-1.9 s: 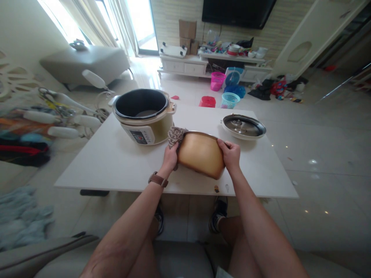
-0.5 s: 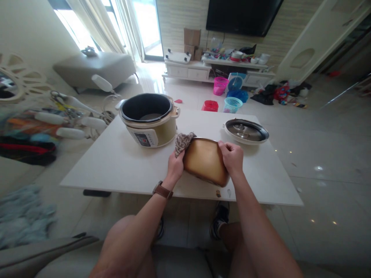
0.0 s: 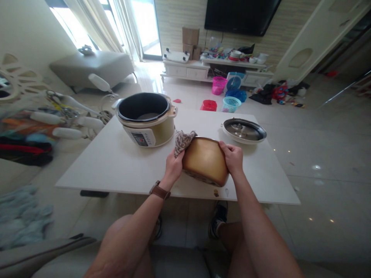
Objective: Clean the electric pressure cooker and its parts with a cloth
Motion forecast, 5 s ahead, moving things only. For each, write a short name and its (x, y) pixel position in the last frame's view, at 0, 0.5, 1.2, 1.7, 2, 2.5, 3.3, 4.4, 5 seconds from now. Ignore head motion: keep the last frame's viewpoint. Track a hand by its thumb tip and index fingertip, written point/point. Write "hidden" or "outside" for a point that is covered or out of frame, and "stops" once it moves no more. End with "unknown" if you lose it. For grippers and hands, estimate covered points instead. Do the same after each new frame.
brown patterned cloth: (184, 141) (178, 141) (178, 141) (179, 141) (178, 141) (178, 141) (175, 140) (177, 143) (183, 139)

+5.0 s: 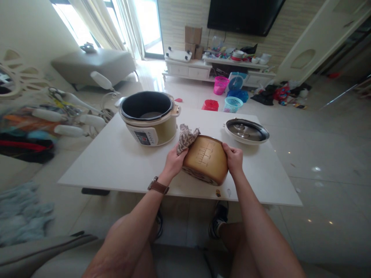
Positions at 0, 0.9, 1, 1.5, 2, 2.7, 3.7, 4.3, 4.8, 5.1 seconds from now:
brown patterned cloth: (187, 138) (192, 140) (193, 140) (181, 142) (188, 139) (185, 139) (183, 137) (177, 143) (187, 137) (183, 139)
right hand: (222, 143)/(230, 157) (230, 140)/(234, 154) (229, 141)/(233, 154) (227, 143)/(234, 156) (225, 142)/(231, 155) (230, 141)/(230, 151) (225, 142)/(230, 155) (225, 143)/(229, 155) (229, 139)/(228, 149) (225, 143)/(230, 153)

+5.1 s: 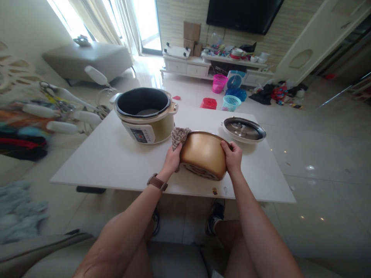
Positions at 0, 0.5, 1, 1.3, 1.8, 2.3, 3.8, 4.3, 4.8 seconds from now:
brown patterned cloth: (180, 137) (187, 139) (177, 140) (180, 135) (182, 135) (179, 136) (179, 136) (190, 140) (182, 137)
left hand: (181, 142)/(184, 140) (188, 148)/(189, 141) (180, 143)/(183, 143) (180, 142)/(183, 140) (181, 144)/(182, 138) (180, 142)/(182, 138) (179, 142)/(181, 139) (192, 154)/(193, 143) (183, 145)/(185, 142)
right hand: (221, 141)/(227, 151) (224, 140)/(222, 144) (219, 141)/(223, 148) (220, 141)/(226, 151) (222, 140)/(222, 151) (222, 139)/(221, 145) (221, 142)/(224, 152) (220, 138)/(225, 151) (222, 140)/(230, 152)

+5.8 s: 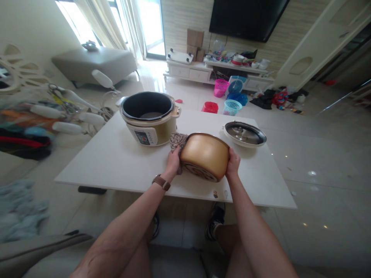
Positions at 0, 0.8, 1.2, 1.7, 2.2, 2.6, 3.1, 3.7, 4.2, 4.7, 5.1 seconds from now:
gold inner pot: (205, 157) (204, 158) (206, 155) (208, 150) (219, 144) (231, 148) (263, 173) stops
brown patterned cloth: (177, 142) (183, 139) (210, 153) (182, 136) (189, 139) (191, 151) (186, 151) (157, 138) (95, 145) (93, 143) (90, 145)
electric pressure cooker body: (149, 118) (149, 118) (149, 118) (149, 118) (149, 118) (149, 118) (149, 118) (149, 118) (149, 118) (148, 119) (147, 127)
left hand: (180, 145)/(183, 144) (181, 146)/(183, 142) (211, 174)/(215, 163) (189, 149)/(188, 138) (192, 151)/(194, 145) (183, 145)/(192, 145) (172, 145)/(185, 143) (135, 140)/(148, 133) (75, 153)/(88, 134) (77, 150)/(87, 133) (72, 152)/(82, 135)
right hand: (230, 147)/(231, 159) (224, 143)/(230, 158) unknown

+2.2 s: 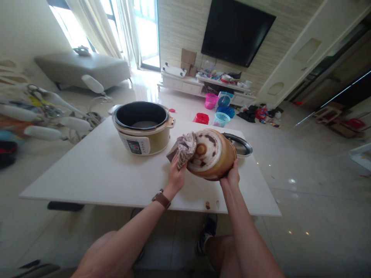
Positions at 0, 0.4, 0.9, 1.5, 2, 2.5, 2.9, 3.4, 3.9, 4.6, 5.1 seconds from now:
gold inner pot: (211, 154) (222, 158) (251, 182) stops
brown patterned cloth: (183, 149) (185, 161) (180, 161) (151, 148) (82, 155) (79, 152) (76, 154) (77, 153) (84, 131) (198, 156) (184, 169)
electric pressure cooker body: (143, 127) (143, 127) (143, 127) (143, 127) (143, 127) (142, 129) (140, 136) (168, 164) (175, 169) (181, 171) (181, 171)
left hand: (186, 161)/(188, 155) (177, 156)/(186, 156) (167, 155)/(179, 153) (128, 150)/(143, 142) (58, 163)/(75, 143) (59, 160)/(74, 142) (53, 163)/(67, 144) (52, 158)/(81, 140) (90, 133)/(88, 131) (207, 156)/(201, 160) (177, 176)/(175, 176)
right hand: (235, 158)/(229, 157) (226, 163)/(233, 170) (242, 189)/(255, 198) (239, 193)/(249, 198) (190, 147)/(191, 149) (169, 123)/(169, 127) (167, 139)/(165, 141) (208, 163)/(208, 166) (214, 160)/(213, 167) (212, 157)/(213, 170) (210, 159)/(212, 169)

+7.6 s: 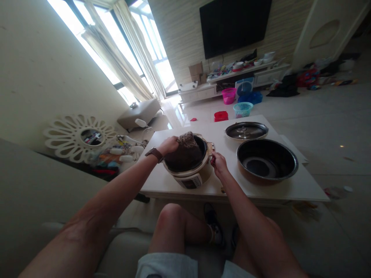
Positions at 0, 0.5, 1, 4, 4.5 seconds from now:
brown patterned cloth: (184, 151) (195, 157) (184, 150) (187, 164) (183, 146)
left hand: (176, 145)/(180, 145) (191, 164)/(193, 163) (189, 151)/(190, 151) (181, 164)/(181, 165) (181, 153)/(182, 155)

